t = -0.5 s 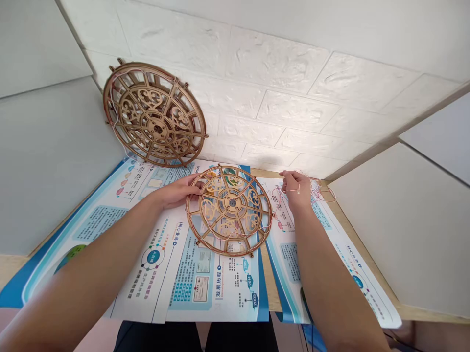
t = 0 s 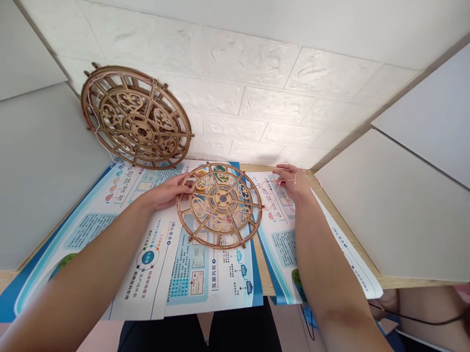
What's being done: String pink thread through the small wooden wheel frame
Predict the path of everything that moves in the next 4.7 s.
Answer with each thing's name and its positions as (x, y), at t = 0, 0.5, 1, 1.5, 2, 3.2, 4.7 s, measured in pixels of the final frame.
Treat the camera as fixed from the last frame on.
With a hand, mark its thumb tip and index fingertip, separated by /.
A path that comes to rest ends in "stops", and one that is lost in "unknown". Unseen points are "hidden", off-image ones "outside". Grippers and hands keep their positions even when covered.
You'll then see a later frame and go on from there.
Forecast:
small wooden wheel frame: (220, 203) (219, 201) (215, 191) (217, 185) (213, 184) (217, 187) (219, 189)
pink thread: (286, 180) (266, 181) (220, 197) (216, 194) (211, 191) (200, 199) (230, 209)
left hand: (195, 192)/(203, 176) (194, 189)/(200, 174) (193, 186)/(195, 171) (186, 181)/(195, 169) (191, 185)/(198, 166) (200, 197)/(207, 188) (203, 200)/(207, 187)
right hand: (272, 170)/(276, 167) (263, 172)/(259, 164) (222, 202)/(221, 204) (220, 195)/(218, 199) (217, 193)/(212, 195) (206, 200)/(203, 203) (234, 209)/(235, 209)

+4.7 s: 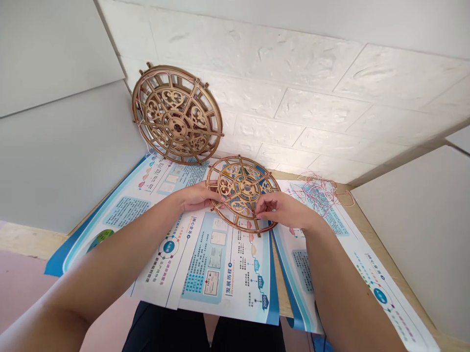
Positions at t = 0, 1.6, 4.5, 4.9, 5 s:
pink thread: (254, 215) (285, 211) (254, 246) (227, 211) (231, 203)
right hand: (258, 216)/(259, 216) (292, 212)/(288, 212) unknown

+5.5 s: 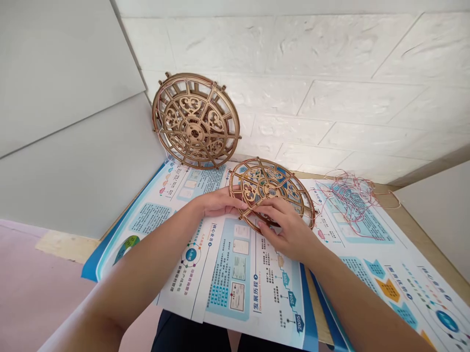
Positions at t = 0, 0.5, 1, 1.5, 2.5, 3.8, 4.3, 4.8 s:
small wooden wheel frame: (270, 195) (278, 190) (275, 187) (275, 178) (274, 179) (279, 178) stops
pink thread: (251, 208) (258, 209) (296, 191) (278, 201) (272, 210) (273, 202) stops
left hand: (248, 209)/(256, 196) (261, 219)/(269, 205) (252, 201)/(253, 181) (249, 196)/(252, 180) (255, 198)/(253, 189) (255, 186)/(263, 166) (255, 184)/(256, 164) (253, 181)/(253, 161)
right hand: (260, 220)/(251, 212) (266, 222)/(256, 211) (304, 198)/(301, 192) (280, 206)/(277, 205) (276, 210)/(278, 210) (276, 209)/(273, 206) (276, 210)/(270, 201) (276, 211)/(269, 202)

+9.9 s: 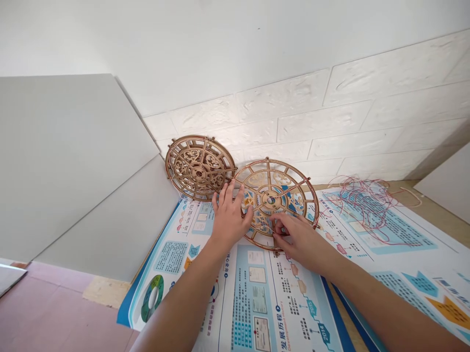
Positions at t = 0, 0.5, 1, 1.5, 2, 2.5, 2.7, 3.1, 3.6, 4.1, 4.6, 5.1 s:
pink thread: (272, 219) (272, 218) (270, 220) (271, 219) (270, 219) (270, 219) (270, 219) (270, 218) (270, 219) (270, 218) (270, 218) (249, 193)
left hand: (249, 206)/(245, 187) (246, 203)/(244, 189) (235, 197)/(237, 197) (247, 203)/(245, 188) (248, 203)/(244, 186) (248, 202)/(242, 185) (248, 202)/(241, 186) (251, 204)/(247, 187) (252, 204)/(248, 188) (249, 202)/(241, 183) (248, 203)/(244, 187) (243, 195)/(243, 189)

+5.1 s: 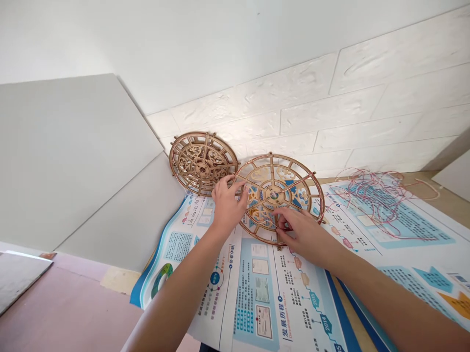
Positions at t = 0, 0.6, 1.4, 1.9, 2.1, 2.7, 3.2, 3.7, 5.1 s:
pink thread: (251, 188) (254, 188) (256, 185) (255, 186) (253, 186) (254, 183) (252, 182) (253, 182) (240, 171)
left hand: (246, 189)/(246, 183) (247, 183)/(248, 185) (250, 183)/(249, 186) (249, 187)/(250, 188) (248, 186)/(251, 187) (250, 183)/(250, 184) (249, 182)/(247, 183) (249, 182)/(249, 183) (235, 181)/(236, 172)
right hand: (280, 226)/(271, 217) (287, 230)/(275, 222) stops

